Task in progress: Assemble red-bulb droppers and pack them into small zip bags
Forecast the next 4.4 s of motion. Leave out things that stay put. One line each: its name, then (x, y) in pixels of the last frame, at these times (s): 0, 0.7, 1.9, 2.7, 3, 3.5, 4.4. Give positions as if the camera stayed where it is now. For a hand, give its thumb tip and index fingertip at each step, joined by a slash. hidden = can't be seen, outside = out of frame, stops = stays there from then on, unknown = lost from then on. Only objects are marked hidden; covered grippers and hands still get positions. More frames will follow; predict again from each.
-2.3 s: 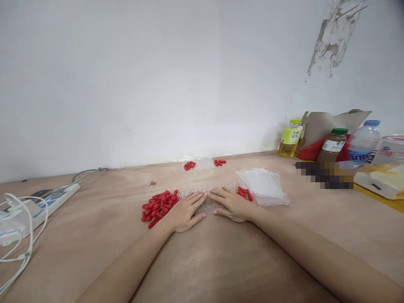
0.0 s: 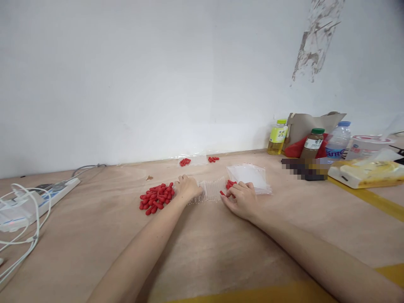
red rubber bulb: (222, 194) (218, 196) (212, 205) (210, 211) (209, 211) (222, 174) (221, 179)
clear glass dropper tube: hidden (187, 204) (198, 208) (197, 212) (198, 212) (212, 190) (225, 191)
left hand: (199, 188)/(194, 188) (187, 205)/(188, 207) (190, 213)/(200, 205) (196, 214)/(203, 210) (197, 214)/(205, 210) (193, 207)/(193, 189) (195, 210)/(199, 202)
right hand: (224, 196)/(230, 200) (220, 198)/(222, 198) (210, 209)/(206, 209) (207, 213)/(201, 211) (207, 213)/(200, 211) (217, 177)/(216, 170) (232, 173)/(234, 175)

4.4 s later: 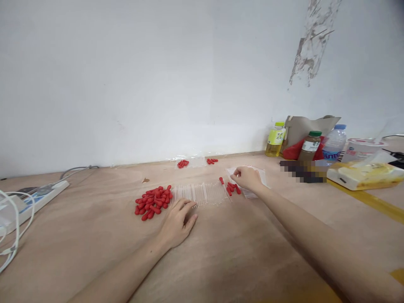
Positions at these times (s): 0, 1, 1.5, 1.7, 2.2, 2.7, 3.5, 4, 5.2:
red rubber bulb: hidden (235, 172) (210, 199) (211, 206) (212, 209) (213, 212) (213, 215) (223, 182) (223, 182)
clear glass dropper tube: hidden hidden (196, 204) (197, 207) (198, 211) (199, 214) (199, 216) (204, 192) (227, 194)
left hand: (195, 214)/(199, 205) (207, 183)/(201, 184) (192, 210)/(196, 205) (194, 211)/(197, 209) (194, 214)/(200, 210) (197, 217)/(203, 212) (202, 219)/(207, 216) (196, 213)/(196, 195) (192, 210)/(190, 210)
right hand: (232, 175)/(234, 177) (236, 175)/(236, 168) (212, 202)/(209, 201) (211, 211)/(205, 205) (211, 213)/(207, 212) (210, 216)/(207, 215) (208, 220)/(206, 218) (217, 183)/(216, 179) (237, 183)/(244, 187)

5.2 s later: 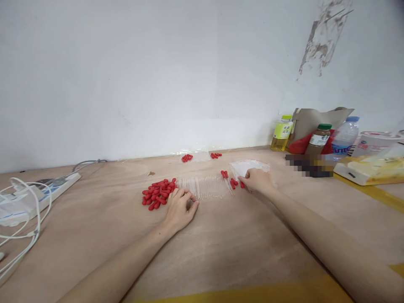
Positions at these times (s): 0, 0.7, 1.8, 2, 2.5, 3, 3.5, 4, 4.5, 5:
red rubber bulb: (242, 183) hidden (216, 199) (217, 200) (216, 204) (217, 205) (216, 205) (230, 175) (232, 175) (233, 175)
clear glass dropper tube: hidden hidden (204, 199) (204, 200) (204, 204) (204, 206) (203, 206) (215, 187) (240, 185) hidden
left hand: (196, 202)/(194, 201) (200, 183)/(195, 184) (199, 204)/(205, 200) (200, 205)/(207, 200) (202, 207)/(208, 205) (203, 210)/(209, 207) (204, 209)/(210, 206) (202, 205)/(206, 192) (203, 205)/(206, 202) (204, 205)/(206, 202)
right hand: (241, 176)/(247, 181) (232, 174)/(234, 179) (216, 203)/(213, 202) (216, 203)/(210, 199) (215, 207)/(211, 206) (214, 209)/(209, 208) (213, 208)/(206, 206) (229, 169)/(228, 169) (232, 169)/(234, 169) (240, 183)/(235, 181)

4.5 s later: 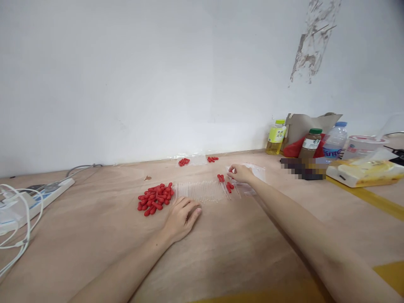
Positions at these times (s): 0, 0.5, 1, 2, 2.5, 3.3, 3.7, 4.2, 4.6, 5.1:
red rubber bulb: hidden (232, 185) (234, 182) (215, 210) (216, 208) (212, 205) (211, 207) (212, 212) (212, 213) (213, 202)
left hand: (199, 210)/(202, 207) (200, 210)/(203, 207) (189, 191)/(187, 191) (195, 187)/(188, 184) (196, 185)/(191, 186) (196, 210)/(199, 208) (196, 212)/(201, 207) (197, 216)/(204, 211) (200, 217)/(206, 213) (201, 214)/(205, 207)
right hand: (228, 173)/(230, 173) (236, 187)/(231, 185) (234, 182)/(234, 185) (212, 213)/(216, 212) (215, 209)/(217, 209) (213, 209)/(209, 207) (210, 211)/(204, 208) (211, 214)/(206, 213) (209, 217)/(203, 214) (208, 207)/(207, 203)

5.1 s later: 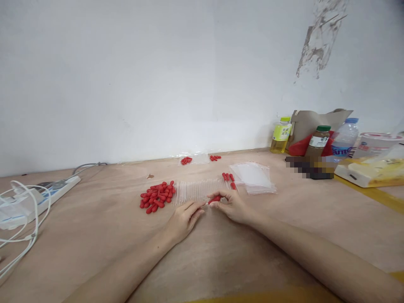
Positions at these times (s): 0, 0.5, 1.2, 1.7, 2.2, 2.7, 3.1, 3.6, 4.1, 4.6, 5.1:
red rubber bulb: (215, 199) (236, 166) (235, 176) stops
red rubber bulb: (233, 186) (233, 186) (233, 186) (234, 183) (236, 174) (226, 189) (217, 199) (217, 203) (218, 208) (219, 210) (224, 189)
clear glass dropper tube: (203, 205) (238, 180) hidden hidden hidden hidden hidden hidden hidden hidden hidden
clear glass dropper tube: hidden hidden hidden hidden hidden (199, 182) (203, 201) (204, 204) (206, 208) (206, 210) (210, 197)
left hand: (202, 212)/(207, 205) (202, 212)/(205, 211) (202, 212)/(205, 213) (193, 203)/(193, 203) (190, 187)/(182, 187) (196, 184)/(193, 187) (197, 206)/(203, 202) (200, 209)/(206, 205) (202, 212)/(210, 208) (205, 214)/(212, 211) (205, 213)/(208, 197)
right hand: (210, 205)/(208, 200) (234, 167)/(233, 168) (236, 184)/(232, 183) (235, 187)/(233, 184) (234, 177)/(231, 172) (221, 190)/(224, 191) (215, 202)/(210, 201) (215, 208)/(210, 203) (216, 211)/(213, 211) (213, 214)/(210, 214) (218, 190)/(218, 184)

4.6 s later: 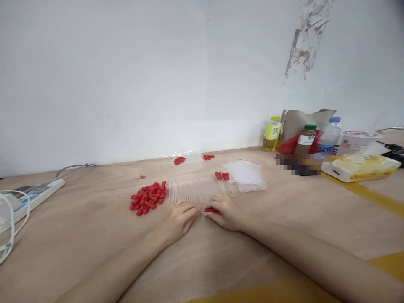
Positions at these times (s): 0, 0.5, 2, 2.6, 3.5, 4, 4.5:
red rubber bulb: (211, 210) (217, 189) hidden hidden hidden hidden hidden
red rubber bulb: hidden hidden hidden hidden (153, 182) (168, 188) (187, 196)
clear glass dropper tube: (199, 210) (202, 197) hidden hidden hidden hidden hidden
clear glass dropper tube: hidden hidden hidden hidden (225, 186) (227, 189) (206, 187)
left hand: (198, 214)/(205, 211) (198, 214)/(201, 198) (192, 210)/(191, 212) (192, 209)/(191, 212) (162, 181)/(158, 182) (169, 176)/(164, 178) (185, 195)/(188, 194)
right hand: (206, 214)/(203, 214) (210, 190)/(210, 184) (222, 182)/(224, 181) (221, 185)/(220, 182) (232, 192)/(227, 188) (233, 194)/(228, 191) (210, 191)/(206, 194)

